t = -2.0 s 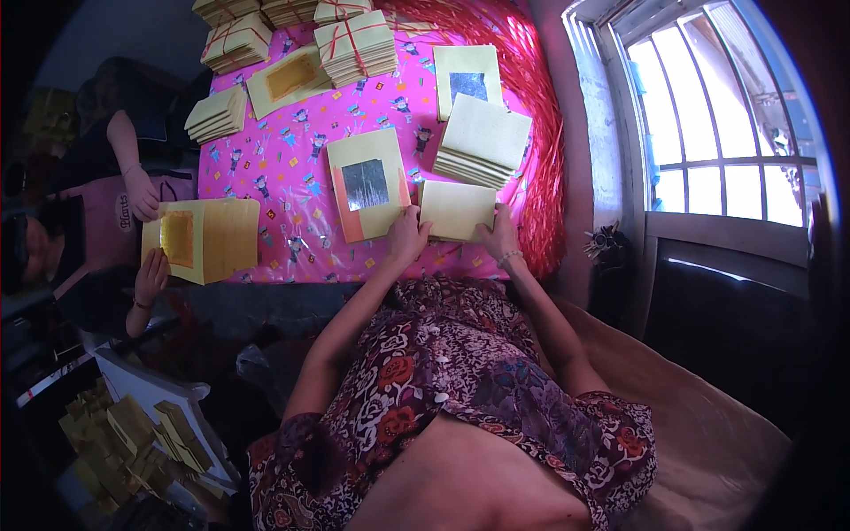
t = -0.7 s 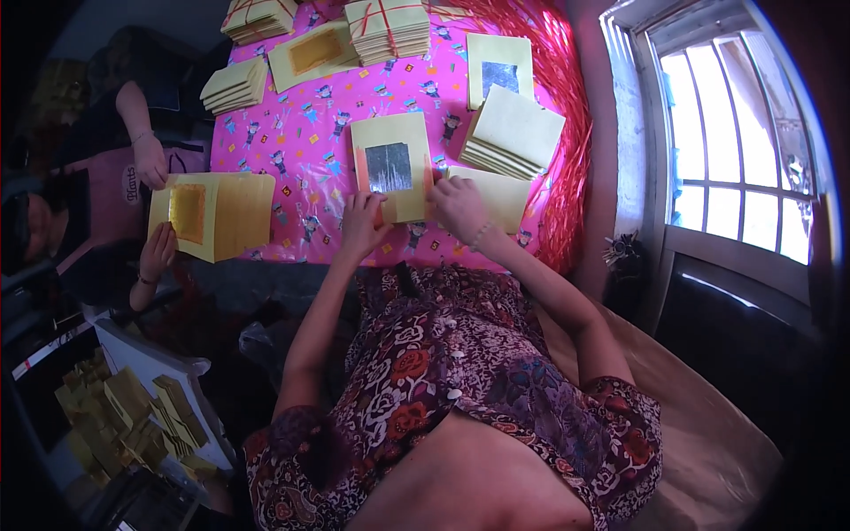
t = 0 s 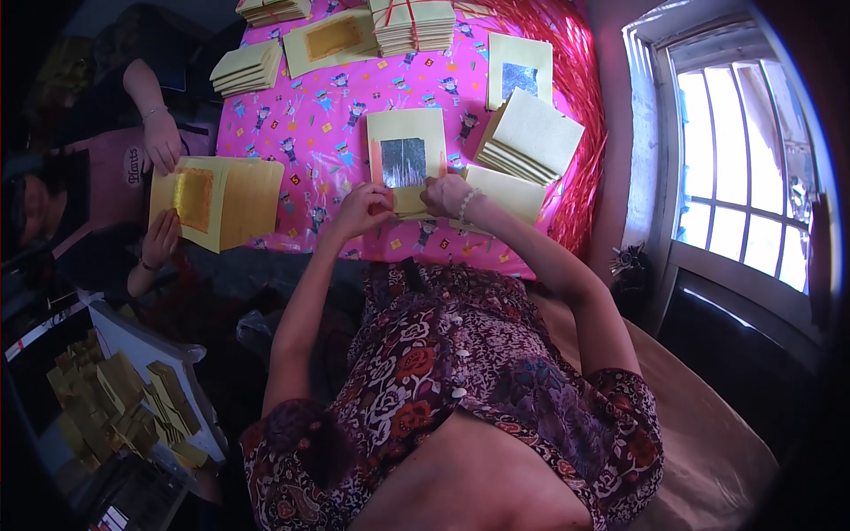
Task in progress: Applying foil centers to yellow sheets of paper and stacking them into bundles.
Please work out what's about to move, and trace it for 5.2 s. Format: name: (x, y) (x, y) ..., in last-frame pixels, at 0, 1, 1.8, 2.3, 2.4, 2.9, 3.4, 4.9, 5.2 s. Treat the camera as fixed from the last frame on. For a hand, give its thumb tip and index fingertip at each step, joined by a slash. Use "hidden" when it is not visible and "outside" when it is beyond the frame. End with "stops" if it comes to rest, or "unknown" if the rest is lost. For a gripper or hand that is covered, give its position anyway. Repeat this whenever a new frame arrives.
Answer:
yellow joss paper sheets with silver foil: (405, 161) (406, 161) (408, 163) (409, 158) (407, 156) (405, 147) (406, 143) stops
left hand: (391, 216)/(388, 207) (388, 207)/(389, 204) (389, 207)/(389, 205) (390, 209)/(389, 192) (382, 202)/(383, 188) (377, 156)/(372, 148) (379, 141)/(364, 144) (405, 155)/(390, 146) (401, 161)/(396, 159)
right hand: (431, 210)/(434, 202) (431, 210)/(434, 201) (422, 221)/(414, 191) (422, 201)/(416, 190) (423, 198)/(418, 188) (431, 147)/(437, 134) (427, 134)/(442, 133) (417, 162)/(423, 149) (417, 164)/(424, 149)

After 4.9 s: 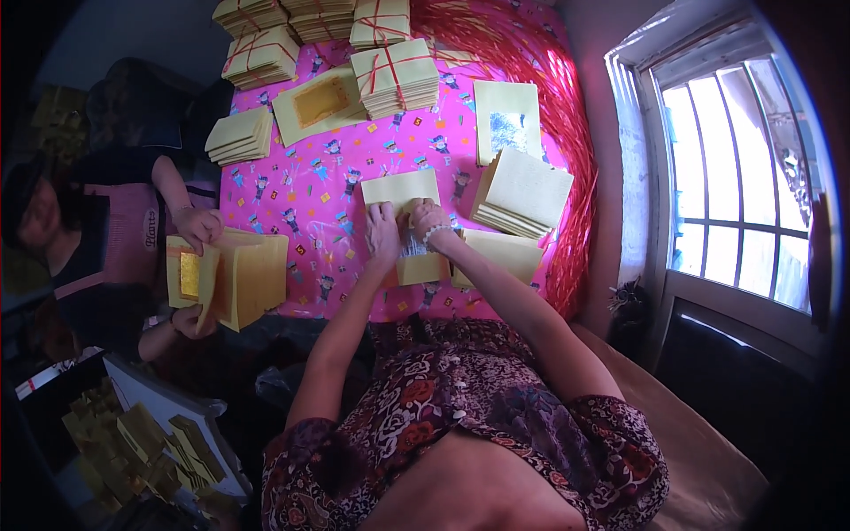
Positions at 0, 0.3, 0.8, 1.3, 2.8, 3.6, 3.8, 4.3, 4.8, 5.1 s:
yellow joss paper sheets with silver foil: (400, 192) (401, 194) (399, 199) (402, 196) (494, 261) (483, 276) (486, 265) stops
left hand: (403, 216)/(387, 208) (400, 223)/(395, 221) (383, 211)/(380, 210) (365, 201)/(363, 204) (460, 255)/(452, 243) (407, 259)/(408, 241) (386, 274)/(388, 252) (394, 282)/(393, 254) stops
right hand: (415, 220)/(420, 206) (415, 221)/(421, 205) (415, 217)/(418, 203) (408, 208)/(415, 206) (508, 262)/(520, 248) (488, 250)/(492, 238) (440, 265)/(439, 254) (431, 277)/(430, 259) stops

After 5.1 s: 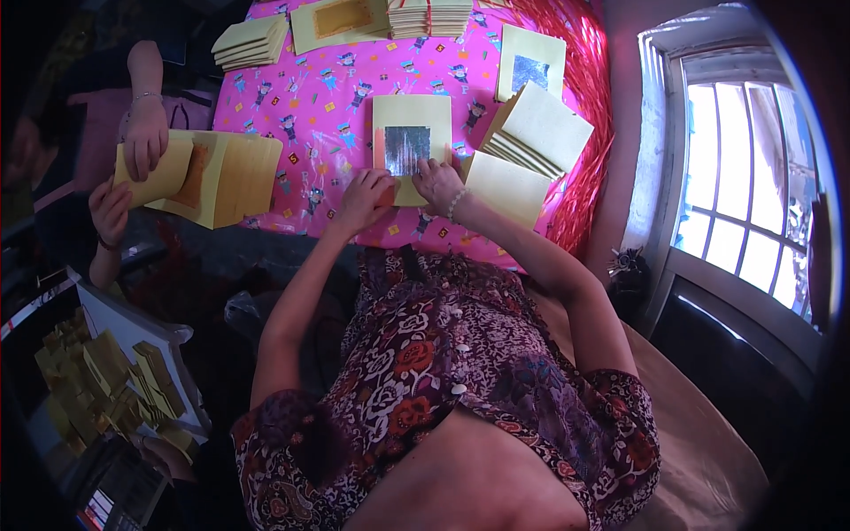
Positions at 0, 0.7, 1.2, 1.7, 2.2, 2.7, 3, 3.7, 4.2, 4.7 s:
yellow joss paper sheets with silver foil: (412, 149) (410, 148) (411, 149) (413, 146) (407, 134) (411, 124) (412, 127) (409, 123) stops
left hand: (386, 207)/(394, 180) (385, 204)/(386, 195) (385, 204)/(386, 195) (383, 201)/(388, 181) (383, 146)/(369, 149) (385, 125)/(374, 132) (386, 128)/(373, 125) (412, 141)/(395, 127) (413, 144)/(394, 128) (372, 129)/(365, 126)
right hand: (428, 208)/(425, 183) (428, 193)/(431, 182) (427, 195)/(429, 184) (426, 190)/(428, 182) (438, 152)/(442, 128) (435, 121)/(450, 105) (435, 123)/(452, 107) (433, 115)/(452, 94) (429, 147)/(431, 143) (424, 142)/(425, 133)

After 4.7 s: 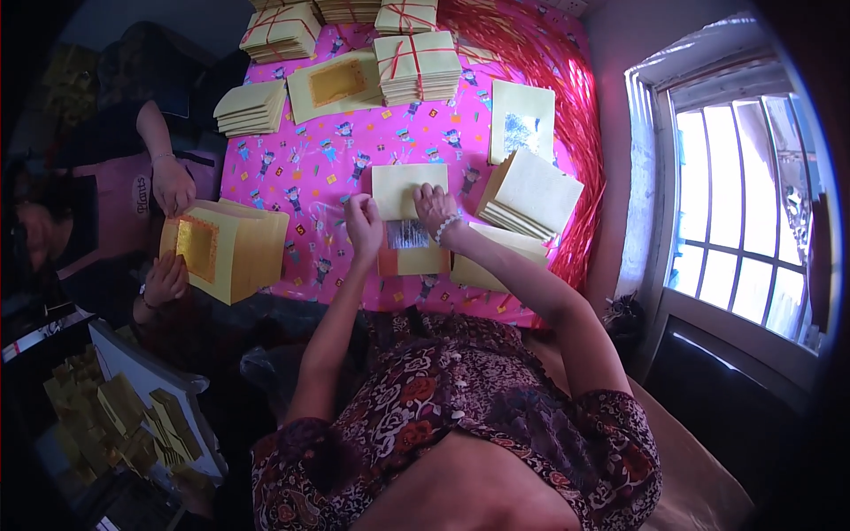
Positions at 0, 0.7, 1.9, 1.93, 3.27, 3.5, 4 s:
yellow joss paper sheets with silver foil: (406, 191) (407, 188) (497, 262) stops
left hand: (375, 199)/(368, 196) (366, 193)/(357, 187) (460, 254)/(456, 241) (460, 254)/(455, 241) (393, 270)/(390, 246) stops
right hand: (425, 207)/(425, 199) (428, 205)/(428, 189) (511, 266)/(531, 250) (511, 266)/(530, 250) (435, 266)/(427, 240) (432, 263)/(422, 238) (434, 267)/(420, 237)

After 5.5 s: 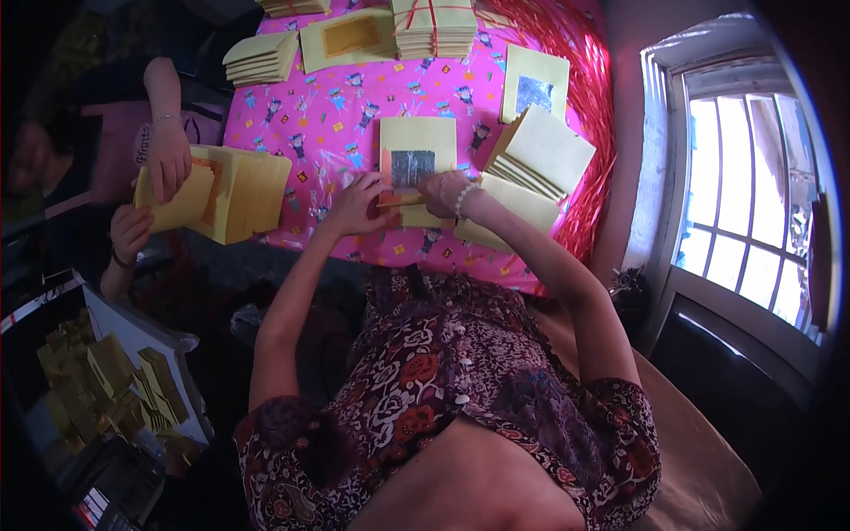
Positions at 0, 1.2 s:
left hand: (389, 210)/(388, 189) (390, 162)/(376, 155)
right hand: (432, 203)/(427, 192) (431, 137)/(432, 123)

